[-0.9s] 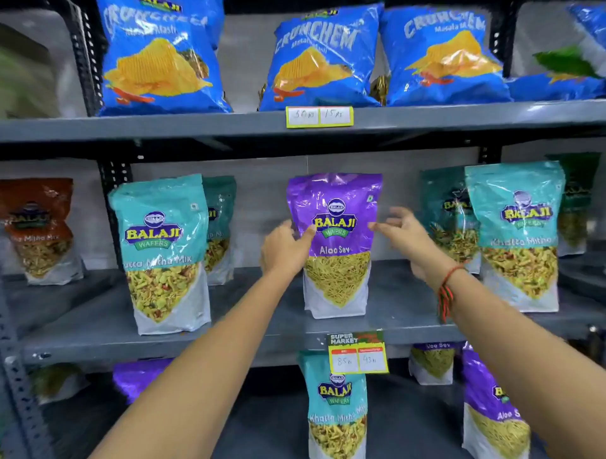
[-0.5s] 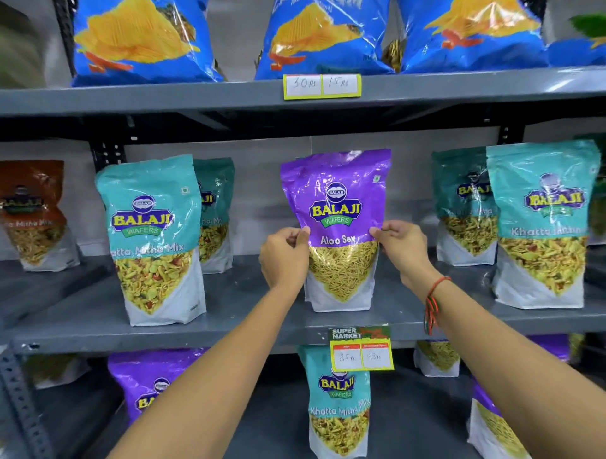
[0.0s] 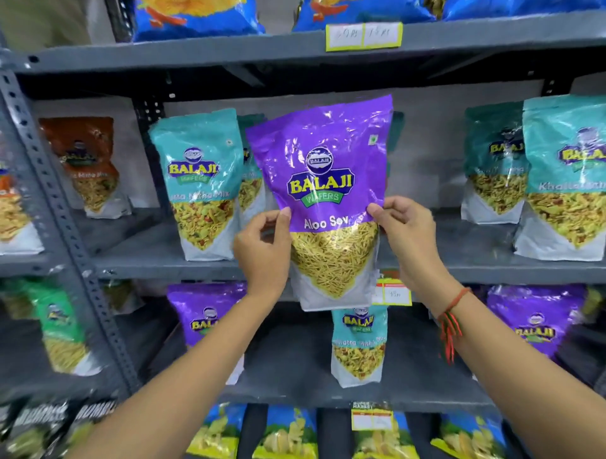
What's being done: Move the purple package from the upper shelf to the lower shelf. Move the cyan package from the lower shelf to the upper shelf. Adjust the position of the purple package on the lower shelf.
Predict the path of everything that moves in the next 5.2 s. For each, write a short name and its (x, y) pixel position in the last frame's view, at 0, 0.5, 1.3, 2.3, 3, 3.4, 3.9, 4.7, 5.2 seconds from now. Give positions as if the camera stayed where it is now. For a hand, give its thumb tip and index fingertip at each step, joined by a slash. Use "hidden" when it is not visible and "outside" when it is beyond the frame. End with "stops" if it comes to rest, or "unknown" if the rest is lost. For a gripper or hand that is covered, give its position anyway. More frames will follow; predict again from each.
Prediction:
purple Balaji Aloo Sev pouch: (328, 208) (282, 351) (285, 335) stops
cyan Balaji Khatta Mitha pouch: (359, 339) (359, 339) (359, 339) (368, 351) (360, 251) (349, 190) (346, 192) (377, 189) (378, 186)
left hand: (285, 209)/(288, 218) (251, 351)/(254, 359) (270, 341)/(262, 339) (347, 348)/(340, 369) (319, 235)/(306, 268) (318, 171)/(312, 199) (332, 211)/(317, 203) (369, 246)/(348, 229) (342, 236)/(319, 219)
right hand: (369, 207)/(368, 215) (312, 347)/(316, 353) (315, 342)/(317, 335) (389, 341)/(393, 358) (397, 235)/(406, 258) (380, 173)/(382, 188) (363, 219)/(373, 198) (389, 251)/(388, 226) (396, 230)/(422, 209)

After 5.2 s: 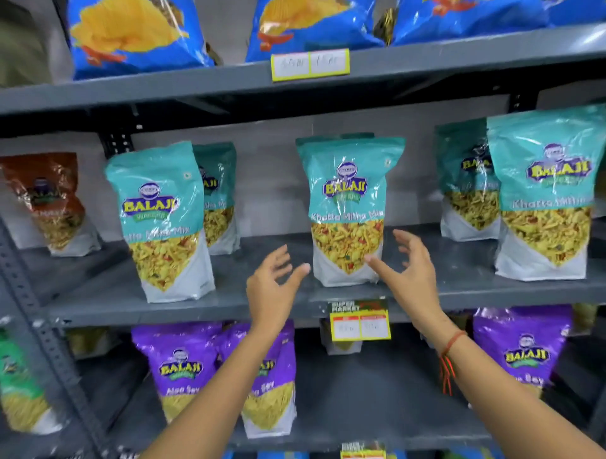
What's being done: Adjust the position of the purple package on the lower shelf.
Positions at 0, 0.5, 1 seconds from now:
left hand: (310, 268)/(286, 249) (239, 405)/(226, 391) (270, 423)/(258, 407)
right hand: (366, 259)/(393, 234) (297, 388)/(303, 366) (293, 425)/(297, 404)

